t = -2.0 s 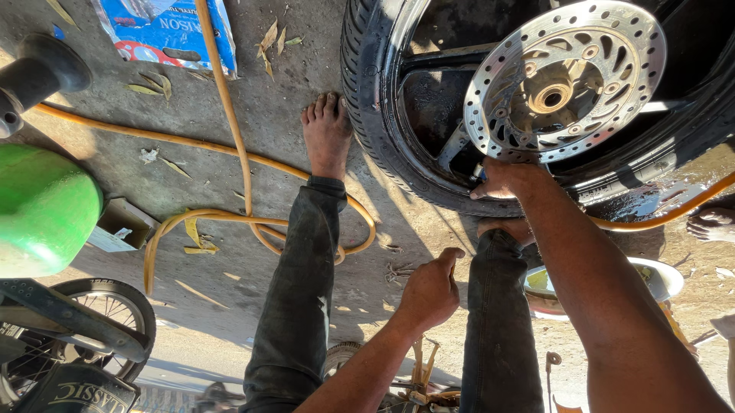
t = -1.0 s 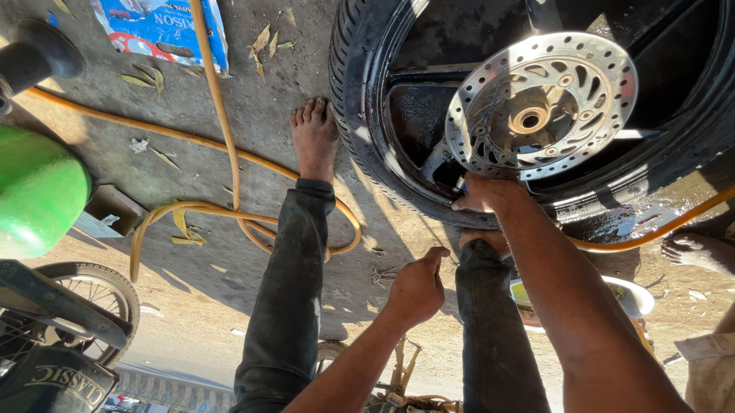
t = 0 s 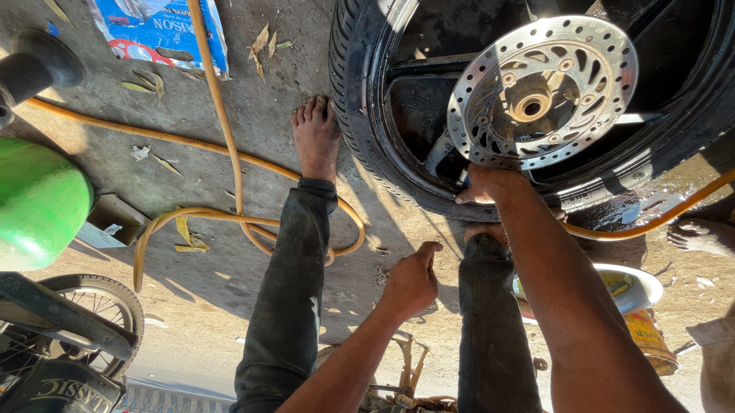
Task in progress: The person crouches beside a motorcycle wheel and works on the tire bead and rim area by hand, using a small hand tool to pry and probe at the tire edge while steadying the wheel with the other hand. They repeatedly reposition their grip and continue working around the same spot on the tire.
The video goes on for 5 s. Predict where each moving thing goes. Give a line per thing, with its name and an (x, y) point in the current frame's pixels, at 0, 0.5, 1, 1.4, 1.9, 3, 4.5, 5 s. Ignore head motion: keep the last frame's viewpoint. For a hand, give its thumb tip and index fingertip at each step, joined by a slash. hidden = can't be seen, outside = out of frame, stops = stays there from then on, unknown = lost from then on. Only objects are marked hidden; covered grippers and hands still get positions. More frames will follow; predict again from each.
motorcycle wheel with brake disc: (531, 107) (531, 107) (491, 121) (499, 111) (498, 110) (495, 114) (477, 112) (491, 113)
orange air hose with blue nozzle: (614, 235) (573, 233) (522, 243) stops
left hand: (427, 269)/(435, 247) (396, 268)/(402, 245) (432, 210)/(435, 198) (440, 189)/(439, 180) (446, 179)/(444, 176) (451, 180)/(447, 179) (465, 173)/(464, 169) (460, 172)/(453, 171)
right hand: (459, 205)/(476, 172) (430, 216)/(447, 190) (434, 213)/(439, 207) (441, 191)/(443, 191) (438, 185)/(443, 182) (439, 189)/(439, 188) (449, 181)/(446, 182) (444, 176)/(445, 173)

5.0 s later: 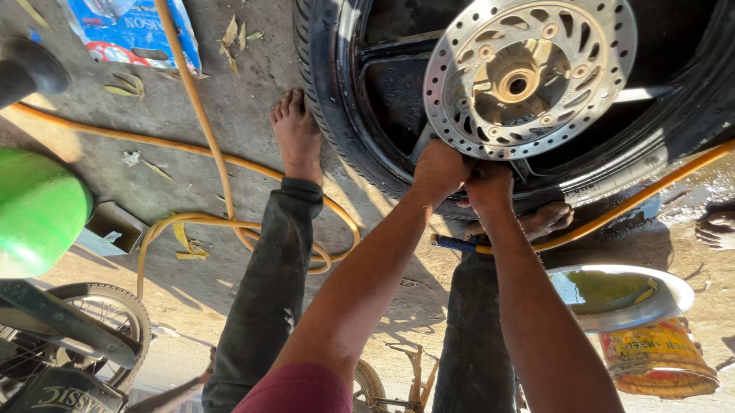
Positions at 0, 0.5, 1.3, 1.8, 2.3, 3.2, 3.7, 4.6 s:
motorcycle wheel with brake disc: (517, 85) (516, 90) (522, 94) (521, 98) (525, 98) (527, 106) stops
small orange-handled valve tool: hidden hidden hidden hidden hidden (444, 170) (406, 245) (392, 239)
left hand: (478, 152)/(469, 152) (472, 161)/(465, 158) (471, 167)/(469, 164) (464, 171)/(467, 162) (459, 176)/(467, 163) (435, 182)/(434, 178) (396, 252)/(394, 253) (380, 247)/(382, 245)
right hand: (456, 159)/(457, 157) (455, 166)/(455, 171) (463, 167)/(460, 173) (459, 179)/(458, 179) (459, 176)/(461, 179) (460, 184)/(461, 182) (459, 186)/(462, 187) (455, 195)/(451, 179)

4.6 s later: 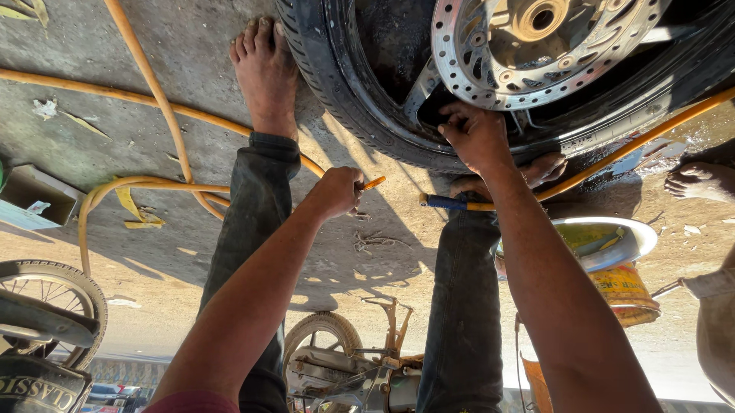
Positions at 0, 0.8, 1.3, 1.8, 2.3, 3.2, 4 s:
motorcycle wheel with brake disc: (542, 19) (539, 19) (540, 16) (541, 15) (540, 13) (539, 12) (519, 8)
small orange-handled valve tool: (372, 184) (369, 181) (370, 178) (370, 177) (370, 175) (371, 173) (377, 211)
left hand: (359, 192)/(361, 191) (355, 191)/(359, 190) (357, 189)/(361, 186) (357, 186)/(360, 186) (355, 186)/(359, 184) (355, 183)/(359, 182) (351, 231)/(361, 214)
right hand: (445, 131)/(441, 112) (446, 130)/(442, 103) (448, 128)/(436, 112) (442, 123)/(437, 115) (445, 127)/(440, 109) (438, 124)/(442, 116) (352, 143)/(381, 84)

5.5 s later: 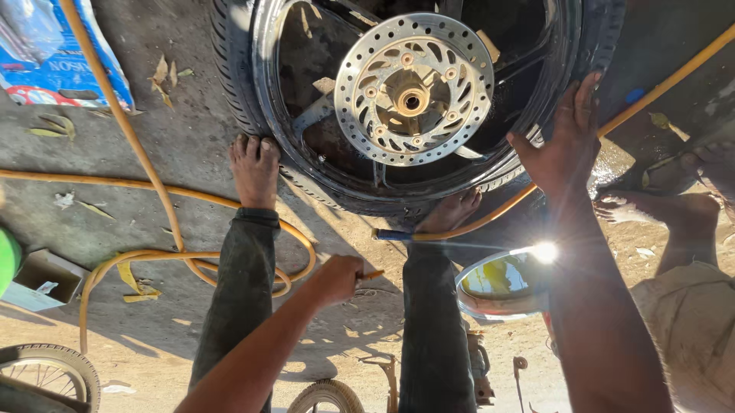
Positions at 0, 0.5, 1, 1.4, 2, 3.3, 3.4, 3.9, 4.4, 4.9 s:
motorcycle wheel with brake disc: (411, 102) (405, 97) (406, 92) (392, 102) (393, 96) (404, 87) (403, 88) (406, 85) (406, 81) (411, 76)
small orange-handled valve tool: (371, 275) (372, 317) (371, 310) (365, 303) (356, 278) (390, 282) (377, 278) (387, 291) (398, 286) (409, 282)
left hand: (355, 282)/(358, 281) (359, 322)/(359, 319) (353, 315)/(355, 311) (343, 307)/(350, 300) (336, 284)/(340, 280) (368, 286)/(374, 281) (358, 282)/(361, 278) (366, 304)/(370, 301) (398, 315)/(401, 309) (393, 300)/(394, 290)
right hand: (508, 136)/(575, 82) (384, 212)/(392, 203) (437, 156)/(461, 143) (361, 170)/(377, 170) (382, 163)/(390, 167) (434, 86)/(479, 41) (433, 85)/(484, 33) (439, 94)/(486, 71) (307, 142)/(309, 131) (307, 132)/(316, 129)

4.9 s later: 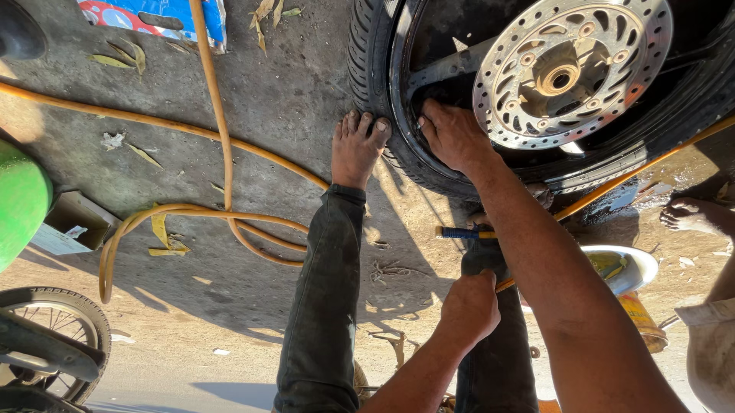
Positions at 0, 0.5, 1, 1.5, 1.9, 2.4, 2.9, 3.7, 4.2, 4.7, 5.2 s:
small orange-handled valve tool: (504, 285) (492, 275) (493, 272) (489, 267) (439, 207) (427, 212) (420, 211) (406, 207) (439, 116) (455, 117) (453, 111)
left hand: (486, 300)/(487, 290) (477, 288)/(474, 282) (478, 286)/(475, 280) (476, 278)/(475, 276) (422, 219)/(430, 216) (418, 214)/(420, 208) (419, 209)/(414, 207) (387, 196)/(400, 175) (405, 187)/(413, 181) (412, 196)/(413, 186) (416, 198)/(420, 191)
right hand: (421, 121)/(428, 119) (419, 120)/(425, 116) (417, 118)/(425, 116) (416, 119)/(424, 117) (450, 180)/(450, 180) (428, 207)/(428, 206) (431, 218)/(438, 209) (405, 209)/(405, 203) (427, 115)/(429, 110) (454, 106)/(443, 110) (441, 107)/(459, 94)

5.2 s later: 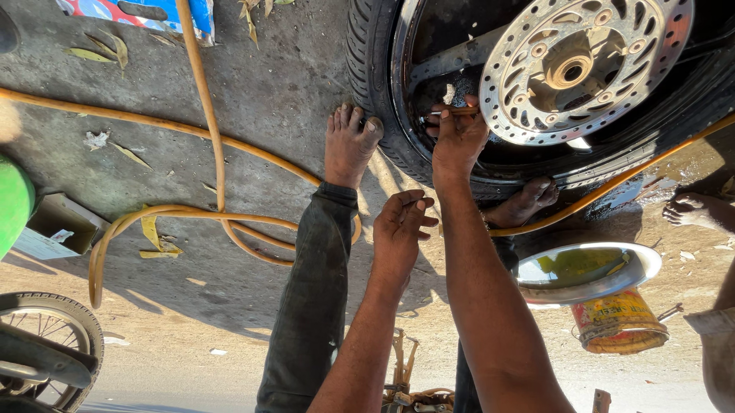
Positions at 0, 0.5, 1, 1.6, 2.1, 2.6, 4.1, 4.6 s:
small orange-handled valve tool: (457, 111) (452, 107) (452, 110) (451, 111) (439, 112) (433, 113) (428, 116) (429, 100)
left hand: (421, 203)/(424, 195) (421, 202)/(424, 195) (424, 205)/(425, 197) (432, 204)/(433, 197) (441, 207)/(441, 201) (432, 208)/(433, 201) (428, 205)/(428, 199) (425, 210)/(424, 204)
right hand: (445, 108)/(463, 94) (438, 107)/(457, 88) (432, 107)/(456, 81) (436, 100)/(448, 84) (430, 89)/(445, 84) (430, 92)/(445, 89) (429, 99)/(437, 107) (421, 100)/(424, 83)

